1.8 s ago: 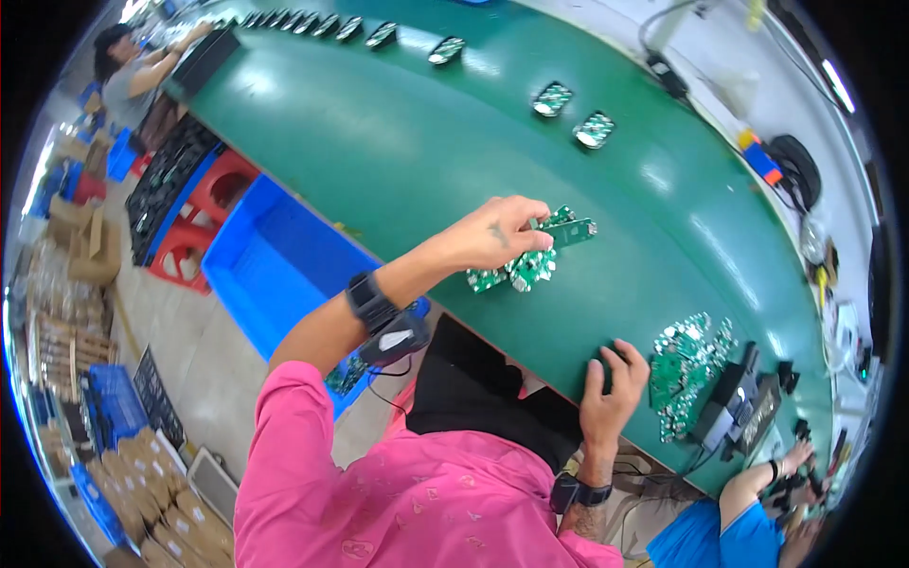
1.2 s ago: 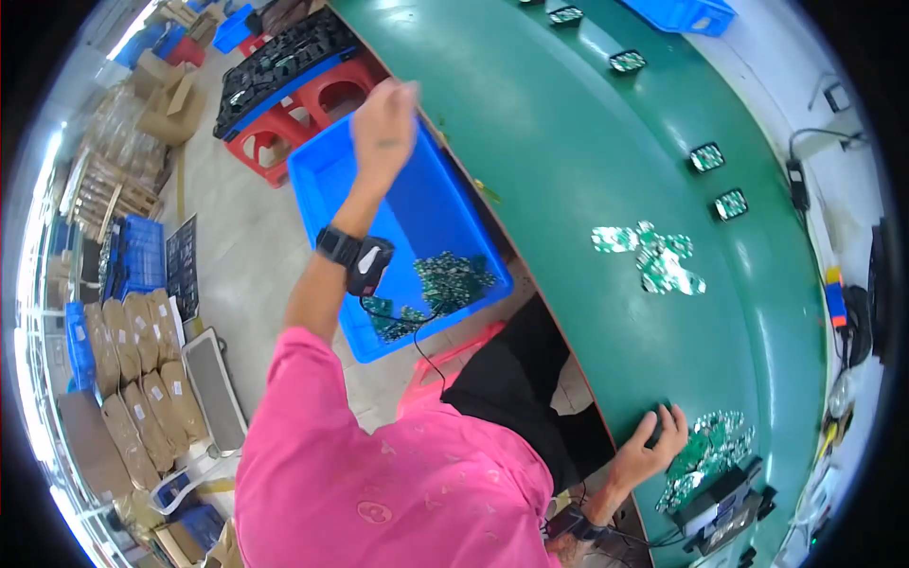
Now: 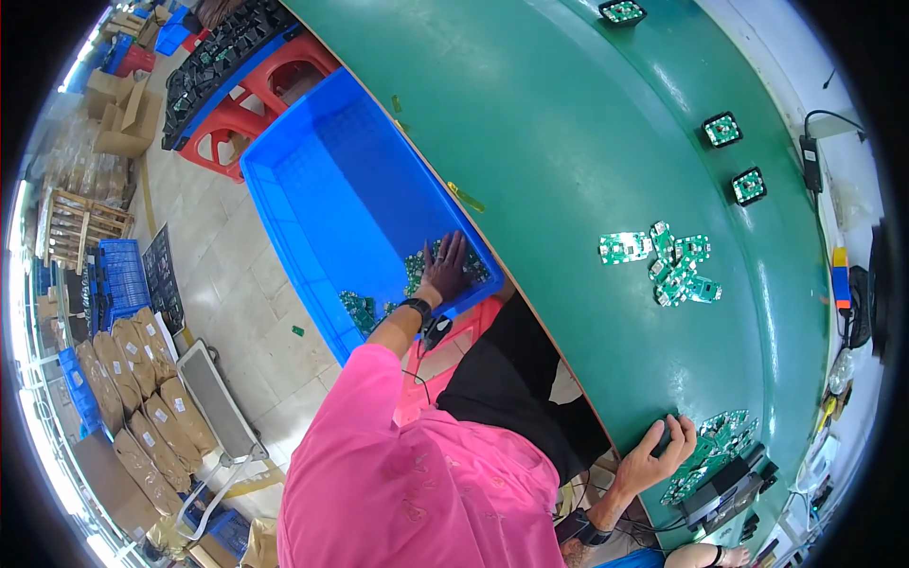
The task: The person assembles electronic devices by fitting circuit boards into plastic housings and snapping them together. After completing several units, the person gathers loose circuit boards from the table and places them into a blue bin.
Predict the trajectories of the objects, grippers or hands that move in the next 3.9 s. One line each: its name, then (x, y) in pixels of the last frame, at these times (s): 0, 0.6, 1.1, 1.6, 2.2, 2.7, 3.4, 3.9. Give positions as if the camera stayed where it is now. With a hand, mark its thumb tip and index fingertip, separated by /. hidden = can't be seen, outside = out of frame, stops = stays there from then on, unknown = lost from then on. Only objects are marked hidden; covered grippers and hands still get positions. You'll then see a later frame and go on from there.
handful of green circuit boards: hidden hidden hidden hidden hidden (386, 318) (368, 320) (463, 246)
left hand: (469, 277)/(460, 238) (444, 293)/(449, 258) (425, 292)/(426, 262) (406, 319)/(408, 294) (386, 341)/(399, 306) (373, 341)/(386, 318) (370, 329)/(367, 318) (449, 247)/(456, 220)

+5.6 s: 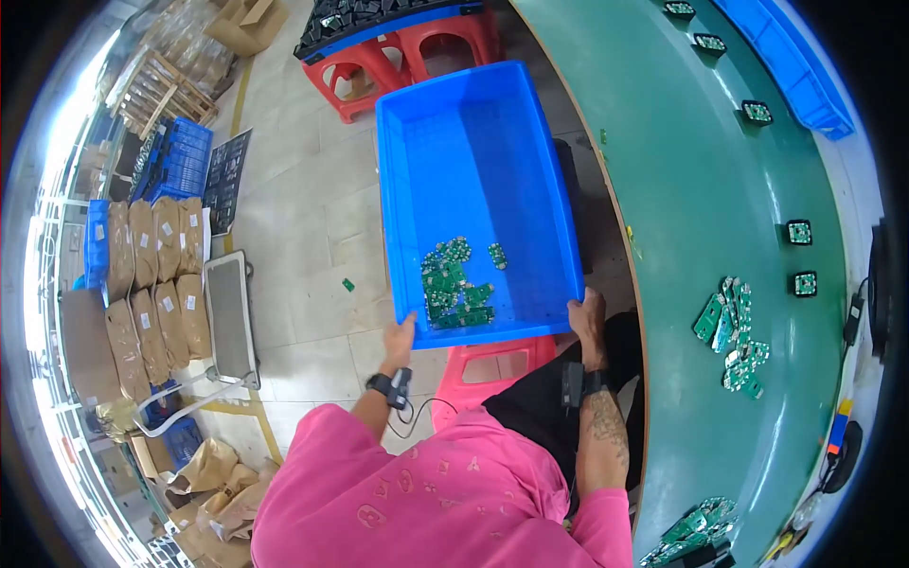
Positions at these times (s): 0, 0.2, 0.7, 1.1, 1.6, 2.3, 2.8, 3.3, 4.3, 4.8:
large blue plastic bin: (477, 206) (465, 198) (438, 212) (441, 217) (433, 215) (438, 221) (445, 221) (447, 226) (452, 234) (456, 234)
large handful of green circuit boards: (452, 284) (452, 284) (452, 284) (452, 284) (467, 321) (476, 331) (480, 338) (484, 345) (477, 347) (485, 346)
left hand: (413, 316)/(403, 317) (397, 279)/(400, 283) (371, 328)/(379, 328) (383, 326)/(376, 321) (444, 315)/(436, 279) (470, 356)/(455, 308) (469, 354)/(459, 308) (468, 359)/(478, 326) (462, 360)/(484, 328) (475, 362)/(484, 322)
right hand: (566, 297)/(574, 295) (558, 298)/(560, 289) (558, 371)/(587, 345) (576, 376)/(591, 344) (569, 399)/(585, 366) (557, 404)/(577, 372) (556, 398)/(576, 367) (556, 391)/(573, 362) (557, 385)/(568, 359) (552, 379)/(564, 354)

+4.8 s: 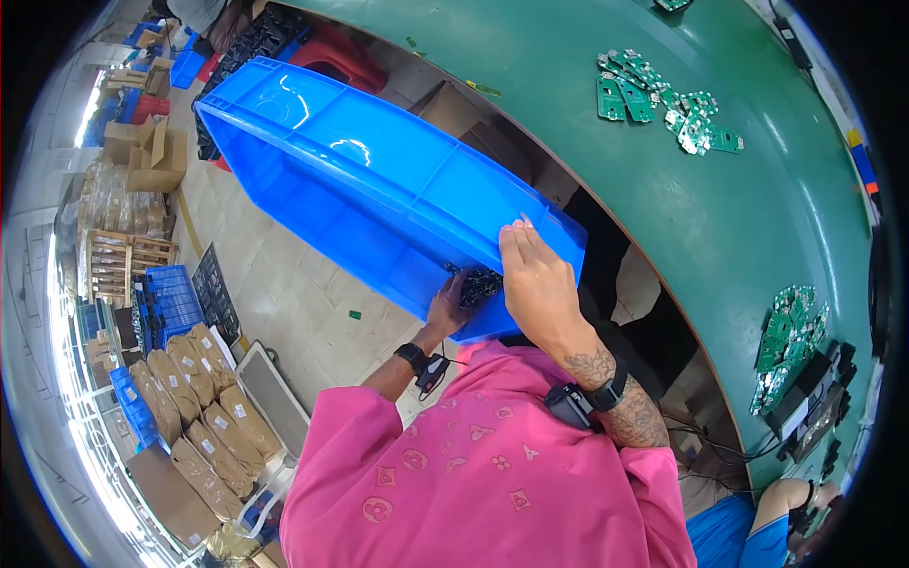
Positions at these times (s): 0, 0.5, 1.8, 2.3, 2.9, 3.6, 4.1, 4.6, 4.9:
large blue plastic bin: (386, 202) (392, 200) (388, 168) (388, 190) (376, 210) (380, 207) (382, 205) stops
large handful of green circuit boards: (479, 287) (474, 293) (703, 133) (687, 126) stops
small stack of green circuit boards: hidden hidden hidden hidden (467, 290) (482, 289) (480, 300) (473, 310) (474, 312)
left hand: (480, 307)/(466, 266) (466, 310)/(461, 279) (705, 145)/(685, 109) (640, 68)/(609, 38) (459, 286)/(443, 268) (474, 303)/(457, 278) (470, 326)/(475, 288) (454, 353)/(480, 296) (454, 357)/(478, 301)
right hand: (517, 262)/(512, 230) (522, 252)/(516, 223) (477, 245)/(482, 236) (500, 247)/(496, 235) (557, 266)/(544, 228) unknown

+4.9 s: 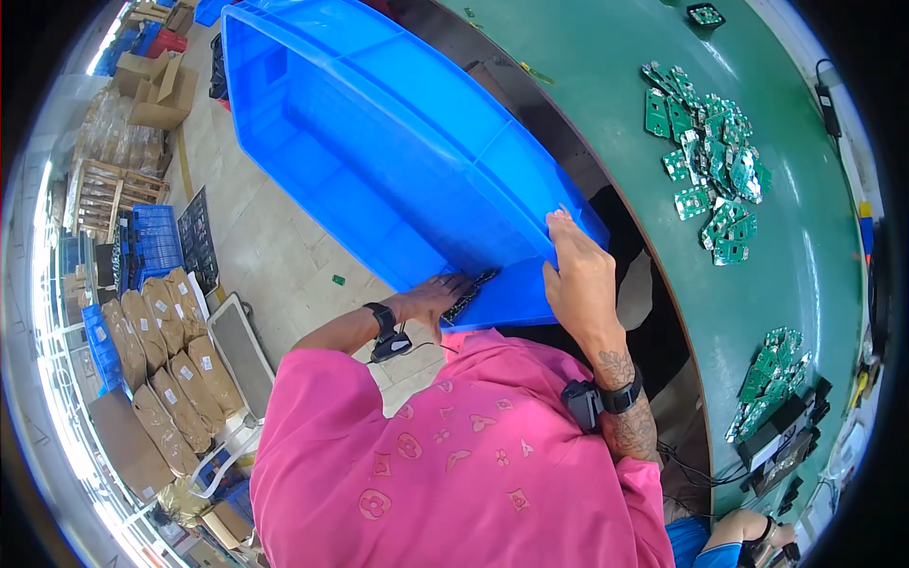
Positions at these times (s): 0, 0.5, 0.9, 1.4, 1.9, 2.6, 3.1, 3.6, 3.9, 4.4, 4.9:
large blue plastic bin: (409, 168) (405, 164) (406, 168) (393, 172) (396, 151) (377, 145) (391, 156) (431, 139) (434, 137) (439, 130) (439, 130)
small stack of green circuit boards: (466, 295) (451, 319) (450, 275) (434, 271) (432, 232) (678, 90) (670, 85) (670, 85) (670, 85) (670, 85) hidden
left hand: (438, 338)/(471, 285) (431, 335)/(460, 304) (449, 283)/(454, 272) (434, 278)/(436, 272) (431, 247)/(437, 237) (648, 79)/(689, 61) (644, 110)/(671, 33) (438, 354)/(432, 341) (476, 337)/(462, 329) (488, 323)/(476, 319) (495, 327)/(485, 323)
right hand: (553, 259)/(551, 219) (553, 258)/(551, 218) (550, 258)/(550, 216) (547, 255)/(542, 214) (549, 245)/(543, 212) (511, 231)/(512, 216) (528, 193)/(523, 179) (534, 153)/(537, 149) (540, 152)/(547, 144) (521, 85)/(532, 59) (602, 77)/(580, 30)

